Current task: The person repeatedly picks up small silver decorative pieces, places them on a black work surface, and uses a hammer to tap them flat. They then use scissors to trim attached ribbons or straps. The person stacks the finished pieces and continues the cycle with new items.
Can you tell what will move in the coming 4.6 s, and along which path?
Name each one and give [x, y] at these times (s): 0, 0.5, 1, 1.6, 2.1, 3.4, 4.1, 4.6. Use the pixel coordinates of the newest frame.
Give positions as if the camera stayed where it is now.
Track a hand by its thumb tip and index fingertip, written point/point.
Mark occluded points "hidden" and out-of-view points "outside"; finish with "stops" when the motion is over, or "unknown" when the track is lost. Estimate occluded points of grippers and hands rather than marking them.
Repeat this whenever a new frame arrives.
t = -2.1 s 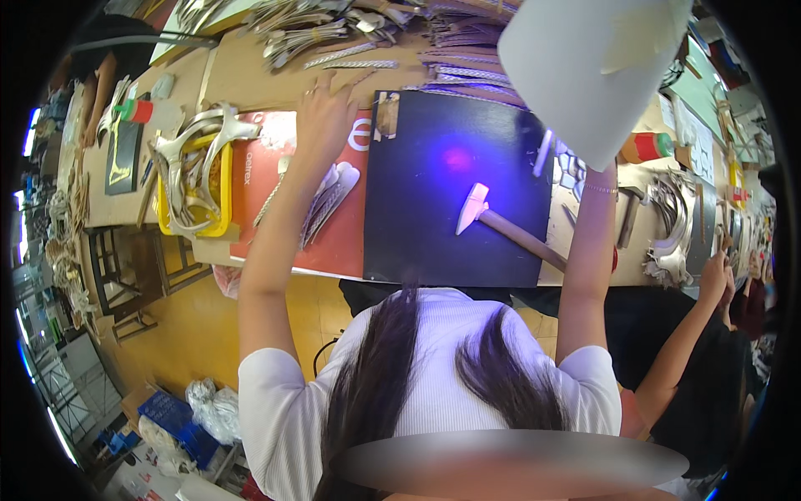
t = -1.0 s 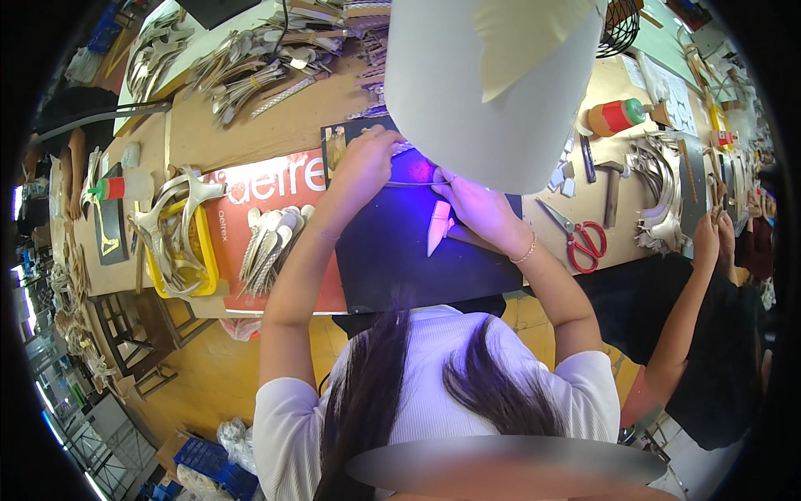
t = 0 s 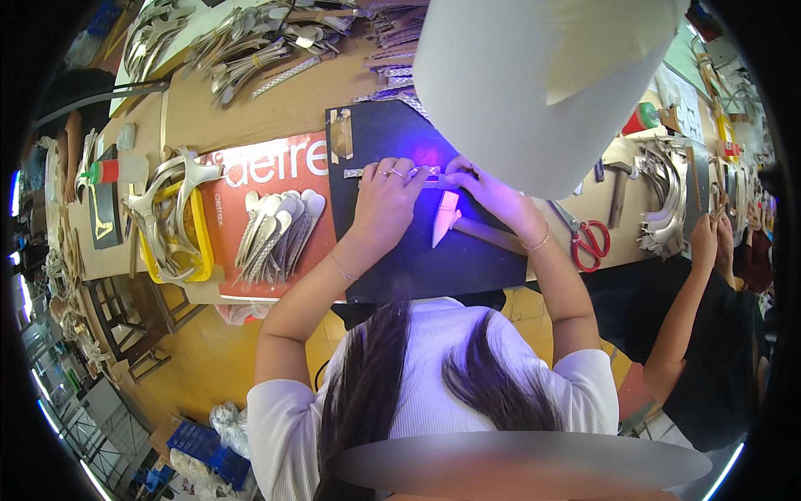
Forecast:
wooden-handled hammer: [482, 232] [482, 232] [482, 232] [482, 232] [482, 232] [464, 187] [454, 173] [458, 156]
braided silver strip: [390, 172] [388, 172] [386, 172] [387, 172] [388, 173] [407, 174] stops
left hand: [410, 190]/[422, 168] [421, 196]/[425, 169] [420, 197]/[425, 169] [419, 189]/[429, 168] [420, 190]/[428, 167] [425, 182]/[425, 168] stops
right hand: [454, 172]/[456, 169] [454, 166]/[456, 162] [456, 168]/[457, 163] [455, 184]/[452, 172] [462, 195]/[446, 173] [467, 202]/[464, 168] [467, 185]/[463, 166] [469, 173]/[464, 147]

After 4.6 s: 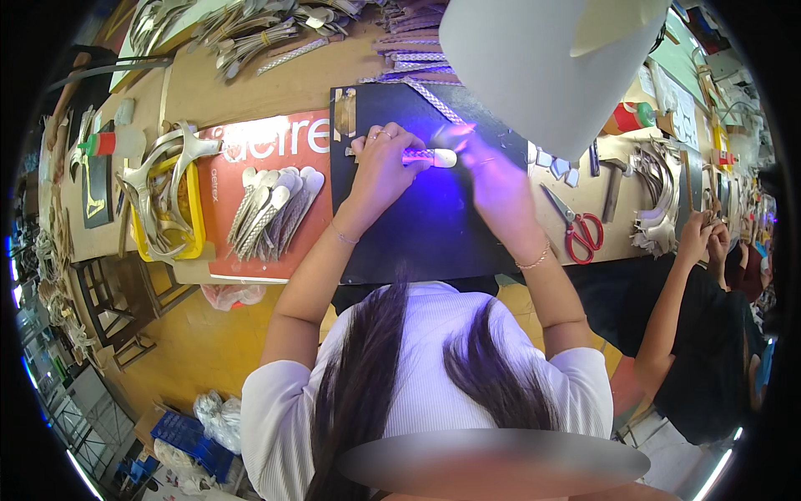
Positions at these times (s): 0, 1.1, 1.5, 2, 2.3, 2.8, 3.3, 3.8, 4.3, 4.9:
wooden-handled hammer: [461, 138] [484, 237] stops
red-handled scissors: [573, 224] [573, 224] [574, 221] [513, 274] [508, 287] [506, 283] [510, 264] [572, 209] [562, 223] [566, 212]
braided silver strip: [408, 155] [420, 174] [418, 194] [404, 224] [396, 232] [389, 227] [381, 224] [242, 201] hidden hidden
silver strap with rounded tab: [431, 158] [445, 176] [459, 208] [446, 246] [438, 257] [435, 253] [426, 249] [256, 179] hidden hidden
braided silver strip: [436, 103] [436, 103] [436, 103] [436, 103] [436, 103] [436, 103] [436, 103] [436, 103] [436, 103] [467, 136]
left hand: [424, 167]/[418, 149] [436, 183]/[439, 167] [444, 212]/[449, 196] [425, 249]/[451, 180] [421, 258]/[452, 183] [417, 251]/[442, 175] [413, 245]/[434, 164] [252, 183]/[252, 176] [271, 127]/[263, 116] [307, 57]/[303, 48]
right hand: [470, 157]/[466, 132] [574, 216]/[579, 205] [579, 234]/[591, 218] [518, 317]/[493, 287] [523, 333]/[490, 289] [508, 323]/[499, 289] [509, 314]/[510, 284] [582, 225]/[586, 204] [574, 211]/[581, 192] [468, 121]/[471, 110]

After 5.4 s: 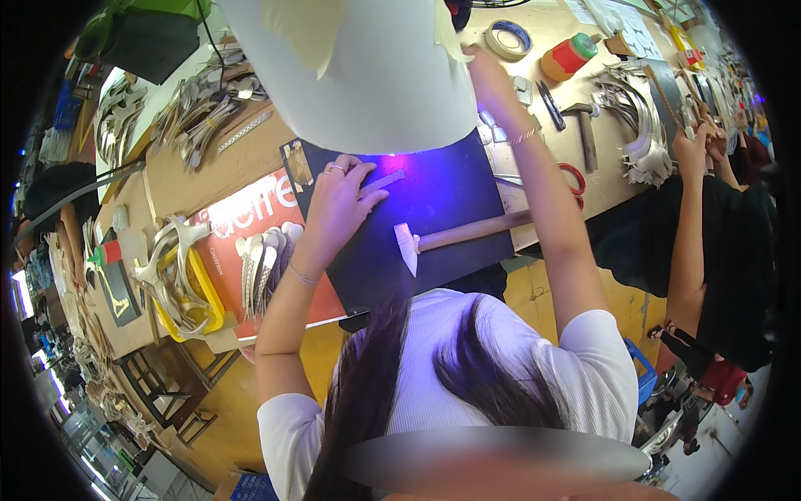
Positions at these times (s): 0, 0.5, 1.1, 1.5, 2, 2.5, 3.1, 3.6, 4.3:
wooden-handled hammer: [466, 232] [466, 232] [466, 232] [466, 232] [466, 232] [466, 232] [466, 232] [466, 232] [437, 199]
silver strap with rounded tab: hidden hidden [472, 146] [385, 177] [385, 179] [382, 179] [384, 179] [386, 178] [395, 172]
left hand: [380, 192]/[369, 166] [382, 187]/[378, 181] [385, 210]/[389, 183] [400, 221]/[394, 180] [407, 224]/[396, 182] [411, 228]/[395, 182] [404, 219]/[405, 181] [394, 219]/[394, 194] [389, 187]/[387, 178]
right hand: [445, 68]/[451, 57] [453, 42]/[463, 30] [461, 126]/[460, 116] [409, 164]/[412, 159] [416, 163]/[418, 159] [409, 165]/[414, 158] [417, 168]/[412, 159] [435, 180]/[402, 178] [436, 208]/[425, 181]

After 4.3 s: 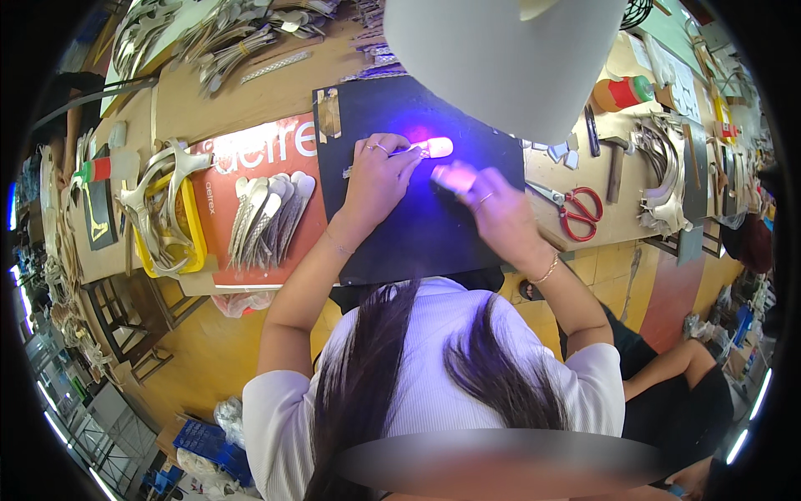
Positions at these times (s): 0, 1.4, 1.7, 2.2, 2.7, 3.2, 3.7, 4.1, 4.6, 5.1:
wooden-handled hammer: [463, 187] [460, 158] [464, 157] [497, 219] [479, 220] stops
braided silver strip: [398, 154] [394, 160] [396, 154] [399, 152] [362, 181] [212, 195] [247, 217] hidden hidden hidden
silver strap with rounded tab: [427, 148] [424, 151] [425, 146] [427, 147] [434, 211] [231, 166] [256, 195] hidden hidden hidden
braided silver strip: [275, 66] [275, 66] [275, 66] [275, 66] [275, 66] [275, 66] [275, 66] [275, 66] [313, 65] [378, 138]
silver strap with rounded tab: hidden hidden hidden hidden hidden hidden hidden [519, 112] [425, 169] [426, 191]
left hand: [416, 162]/[417, 152] [419, 165]/[417, 159] [417, 160]/[415, 153] [420, 157]/[417, 144] [413, 212]/[414, 233] [235, 189]/[222, 165] [251, 211]/[246, 196] [276, 92]/[272, 80] [316, 70]/[313, 62] [412, 148]/[417, 135]
right hand: [461, 196]/[458, 166] [462, 159]/[460, 128] [457, 168]/[454, 136] [445, 229]/[441, 208] [570, 204]/[579, 197] [573, 131]/[577, 124] [524, 47]/[530, 42] [550, 64]/[548, 62] [464, 150]/[466, 146] [459, 188]/[458, 180]

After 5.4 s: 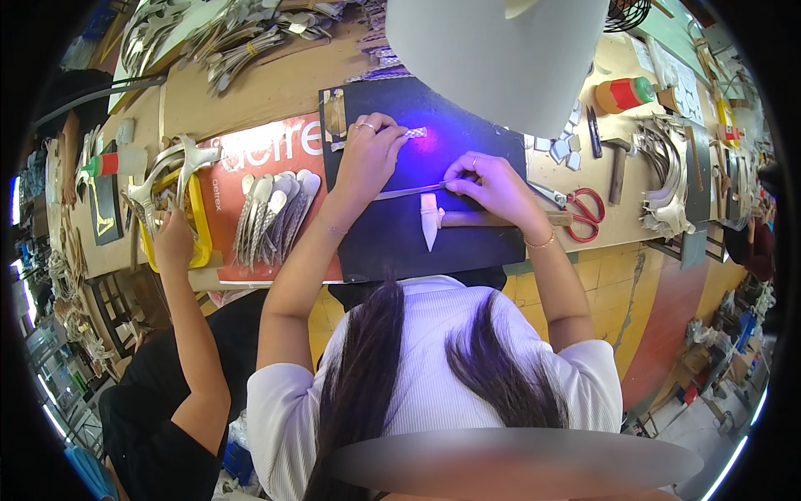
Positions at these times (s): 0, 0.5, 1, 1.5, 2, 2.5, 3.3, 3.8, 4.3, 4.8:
wooden-handled hammer: [481, 219] [481, 219] [481, 219] [481, 219] [481, 219] [481, 219] [481, 219] [460, 206] [478, 151] [456, 153]
braided silver strip: [380, 138] [396, 156] stops
silver strap with rounded tab: [417, 190] [433, 171] [433, 165] stops
left hand: [405, 141]/[406, 132] [422, 170]/[428, 156] [427, 173]/[429, 156] [430, 171]/[431, 155] [433, 170]/[432, 156] [429, 173]/[432, 154] [427, 174]/[432, 153] [430, 167]/[429, 153] stops
right hand: [454, 184]/[452, 179] [453, 162]/[457, 158] [451, 157]/[457, 156] [454, 157]/[459, 155] [457, 156]/[460, 155] [456, 162]/[457, 151] [456, 185]/[443, 159] [465, 212]/[464, 188] [474, 170]/[476, 138] [468, 160]/[466, 134]

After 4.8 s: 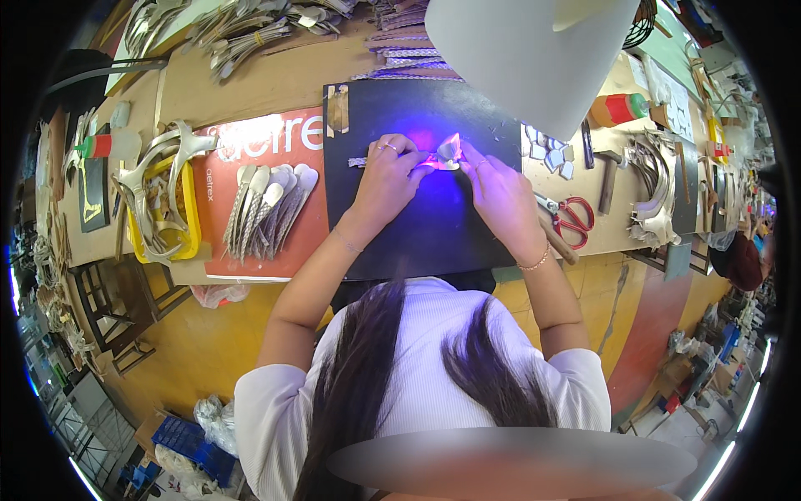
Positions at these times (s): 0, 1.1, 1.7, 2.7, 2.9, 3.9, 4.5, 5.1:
wooden-handled hammer: [458, 155] [460, 185] [476, 225] stops
red-handled scissors: [561, 213] [561, 213] [561, 213] [475, 254] [471, 254] [502, 240] [583, 206] [578, 213]
braided silver strip: [396, 160] [395, 162] [412, 179] [372, 191] [365, 191] [358, 185] [298, 161] [241, 199]
silver strap with rounded tab: [436, 163] [434, 162] [458, 182] [412, 213] [403, 215] [394, 203] [327, 163] [252, 176]
left hand: [430, 168]/[427, 156] [425, 167]/[425, 152] [434, 185]/[435, 179] [394, 208]/[388, 182] [391, 214]/[386, 175] [379, 204]/[384, 149] [300, 162]/[304, 151] [243, 189]/[227, 177]
right hand: [467, 163]/[467, 138] [466, 199]/[462, 169] [538, 199]/[540, 187] [481, 293]/[457, 250] [487, 299]/[451, 256] [475, 279]/[496, 235] [573, 219]/[589, 222] [580, 191]/[590, 189]

